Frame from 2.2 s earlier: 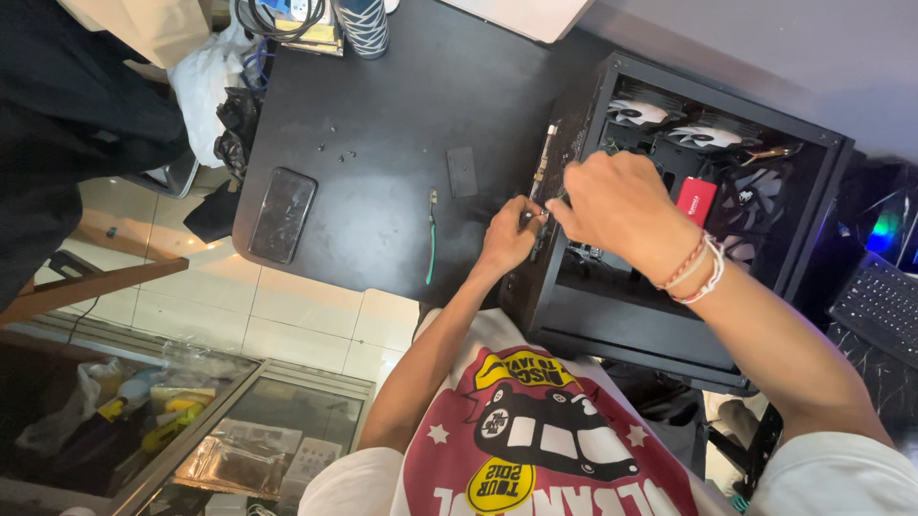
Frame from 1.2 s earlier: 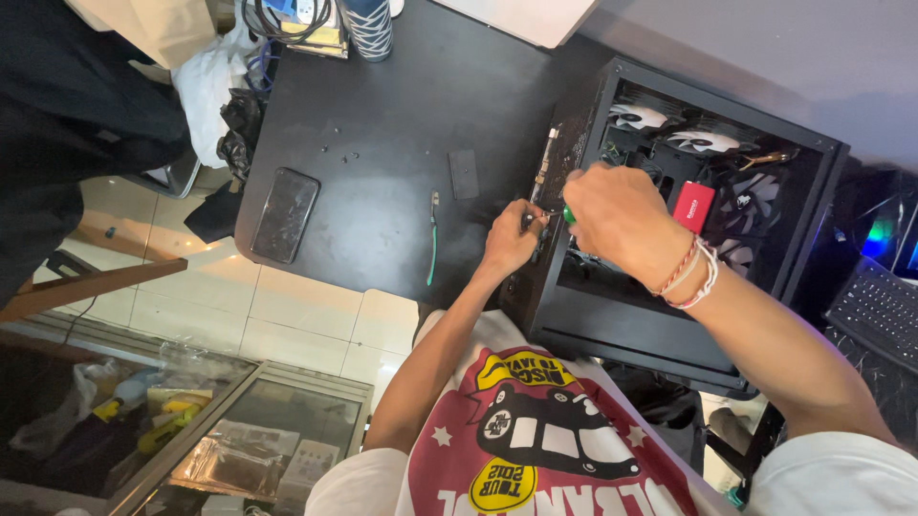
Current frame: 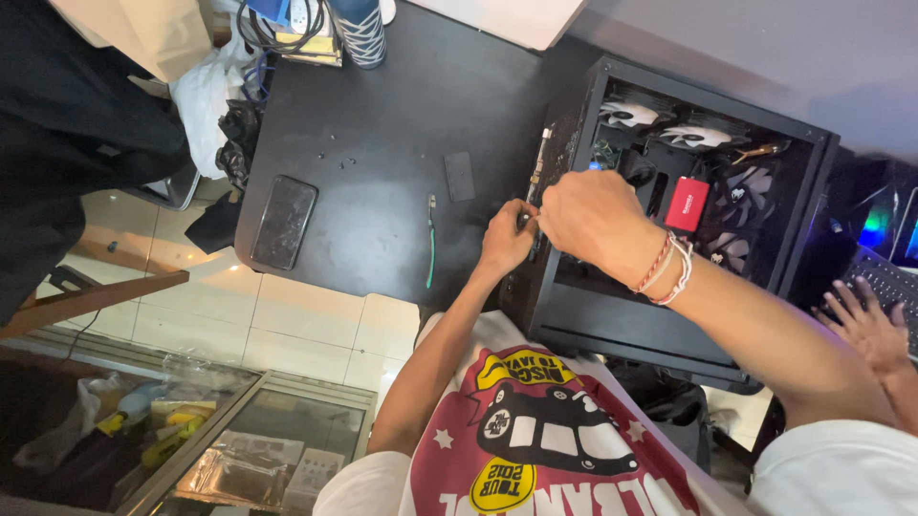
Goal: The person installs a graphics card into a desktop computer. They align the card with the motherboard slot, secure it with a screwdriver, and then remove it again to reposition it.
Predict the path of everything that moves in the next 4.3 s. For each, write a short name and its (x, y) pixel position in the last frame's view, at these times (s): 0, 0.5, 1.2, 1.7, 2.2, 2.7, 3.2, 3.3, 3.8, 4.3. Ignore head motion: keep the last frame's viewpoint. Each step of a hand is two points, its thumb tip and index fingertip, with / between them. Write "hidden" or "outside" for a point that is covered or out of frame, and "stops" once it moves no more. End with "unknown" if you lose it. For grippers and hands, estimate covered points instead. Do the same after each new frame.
green-handled screwdriver: (568, 206) (567, 213) (594, 206) (594, 204) (569, 207) (568, 208) (569, 207) (570, 204) hidden hidden
right hand: (558, 212)/(572, 221) (574, 186)/(605, 205) (613, 188)/(682, 220) (602, 213)/(632, 202) (573, 217)/(591, 196) (572, 221)/(598, 200) (574, 215)/(599, 193) (574, 216)/(600, 197) (572, 227)/(572, 198) (568, 219)/(588, 226)

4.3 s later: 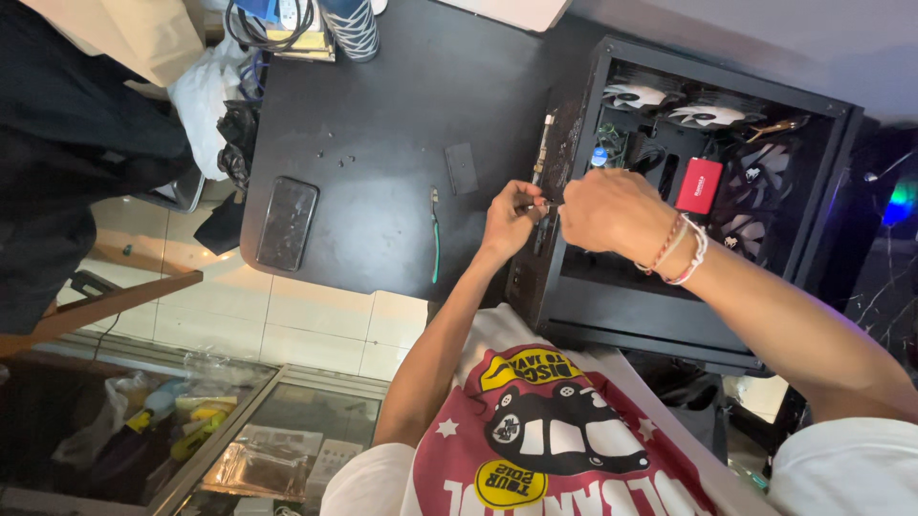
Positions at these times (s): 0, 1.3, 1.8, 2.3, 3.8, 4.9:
right hand: (569, 210)/(591, 216) (568, 183)/(588, 204) (566, 197)/(591, 213) (574, 196)/(598, 214) (565, 193)/(593, 209) (595, 230)/(573, 189)

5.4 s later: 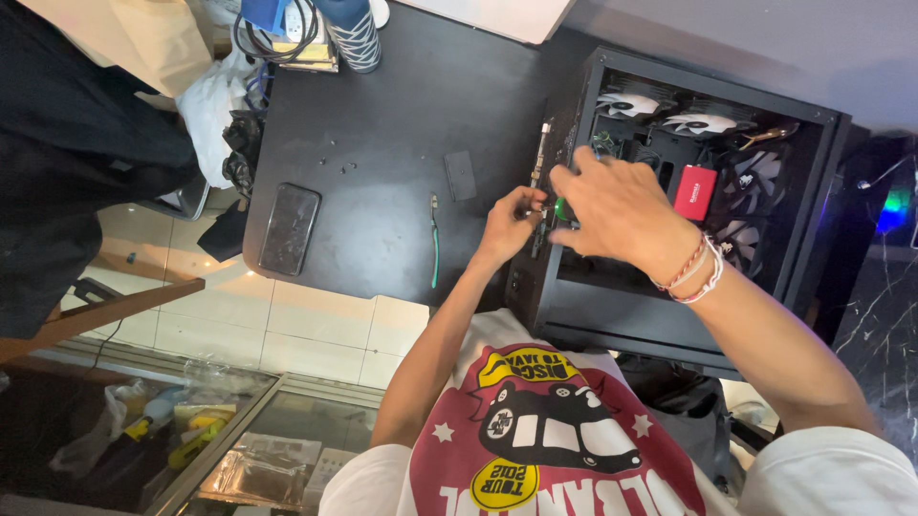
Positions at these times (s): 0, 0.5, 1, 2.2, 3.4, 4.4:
green-handled screwdriver: (559, 206) (564, 196) (573, 196) (455, 202) (492, 221) (492, 221)
left hand: (539, 214)/(543, 199) (544, 214)/(542, 209) (539, 207)/(539, 196) (420, 172)/(421, 161) (519, 168)/(529, 173) (542, 214)/(538, 202)
right hand: (564, 237)/(567, 193) (563, 207)/(582, 180) (594, 208)/(596, 186) (446, 230)/(472, 215) (552, 195)/(542, 205) (558, 226)/(558, 220)

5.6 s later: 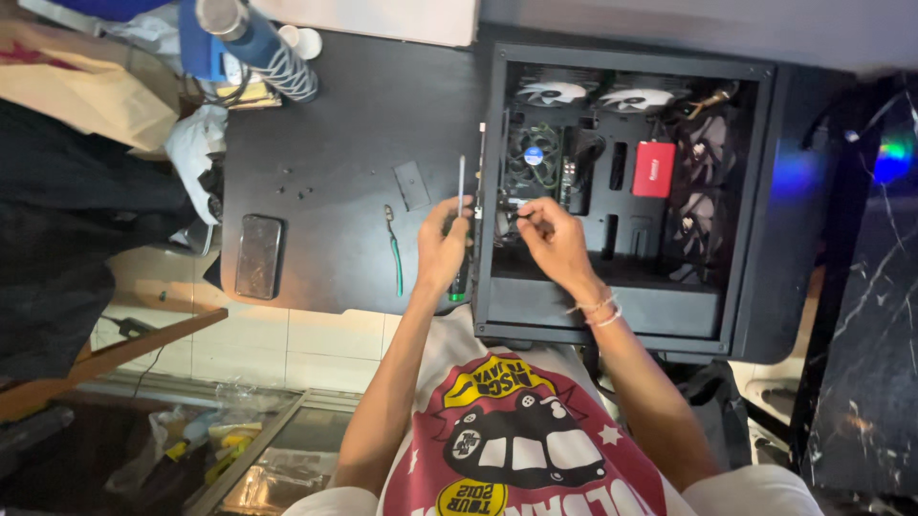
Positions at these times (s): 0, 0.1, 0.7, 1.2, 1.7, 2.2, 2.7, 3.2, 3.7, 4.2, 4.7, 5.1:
left hand: (461, 221)/(470, 201) (458, 219)/(462, 194) (397, 239)/(403, 221) (391, 239)/(397, 237) (470, 207)/(472, 209) (545, 225)/(541, 209) (527, 222)/(521, 227) (530, 226)/(520, 236) (533, 222)/(522, 234) (537, 224)/(530, 234) stops
right hand: (522, 223)/(520, 215) (503, 229)/(498, 213) (410, 277)/(408, 233) (394, 240)/(402, 238) (489, 203)/(492, 231) (578, 196)/(574, 192) (559, 206)/(551, 206) (570, 206)/(556, 211) (565, 208)/(553, 213) (591, 187)/(590, 195) (585, 206)/(568, 212) (583, 208)/(562, 211)

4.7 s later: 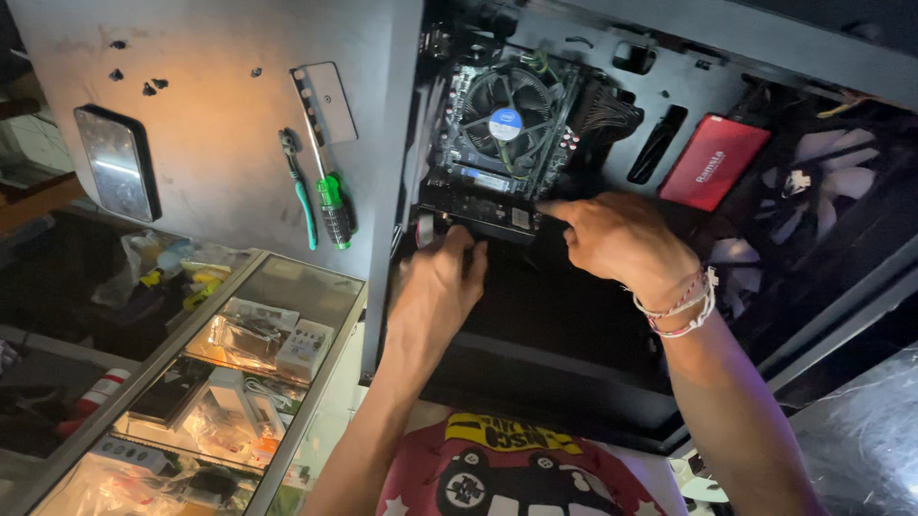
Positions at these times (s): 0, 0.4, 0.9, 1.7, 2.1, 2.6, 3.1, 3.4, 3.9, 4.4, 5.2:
left hand: (480, 251)/(473, 253) (480, 250)/(471, 253) (475, 247)/(469, 257) (376, 263)/(369, 223) (381, 249)/(371, 215) (441, 245)/(385, 206) (504, 265)/(428, 196) (504, 268)/(478, 287) (509, 255)/(495, 279) (513, 252)/(479, 263) (525, 258)/(498, 249)
right hand: (565, 233)/(546, 218) (558, 241)/(537, 215) (543, 227)/(550, 210) (620, 293)/(627, 260) (577, 340)/(577, 287) (533, 179)/(532, 192) (520, 178)/(497, 189) (542, 180)/(499, 194) (515, 206)/(439, 166) (521, 202)/(442, 168) (610, 269)/(526, 215)

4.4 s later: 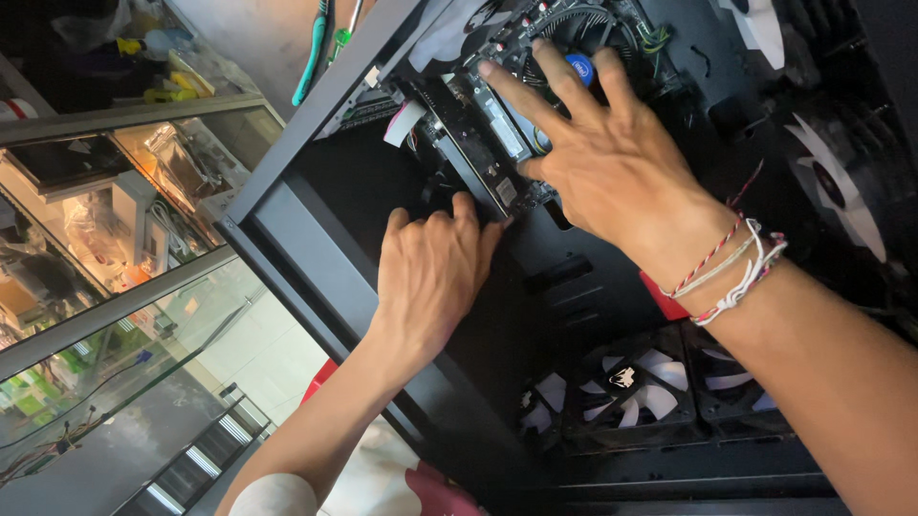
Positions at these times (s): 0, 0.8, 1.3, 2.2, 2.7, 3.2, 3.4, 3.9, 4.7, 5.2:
graphics card: (465, 151) (465, 151) (465, 151) (465, 151) (465, 151) (465, 151) (465, 151) (465, 151) (467, 142) (470, 128)
left hand: (500, 225)/(457, 213) (505, 244)/(485, 219) (510, 239)/(481, 238) (522, 250)/(488, 240) (524, 248)/(487, 241) (521, 245)/(485, 234) (520, 245)/(483, 244) (520, 248)/(486, 246) (473, 179)/(441, 208) outside/(375, 65)
right hand: (544, 177)/(489, 72) (582, 306)/(536, 200) (573, 282)/(549, 210) (580, 264)/(537, 193) (568, 272)/(542, 199) (562, 259)/(544, 221) (582, 274)/(534, 200) (565, 246)/(532, 186) (536, 245)/(521, 228) (496, 213)/(522, 191)

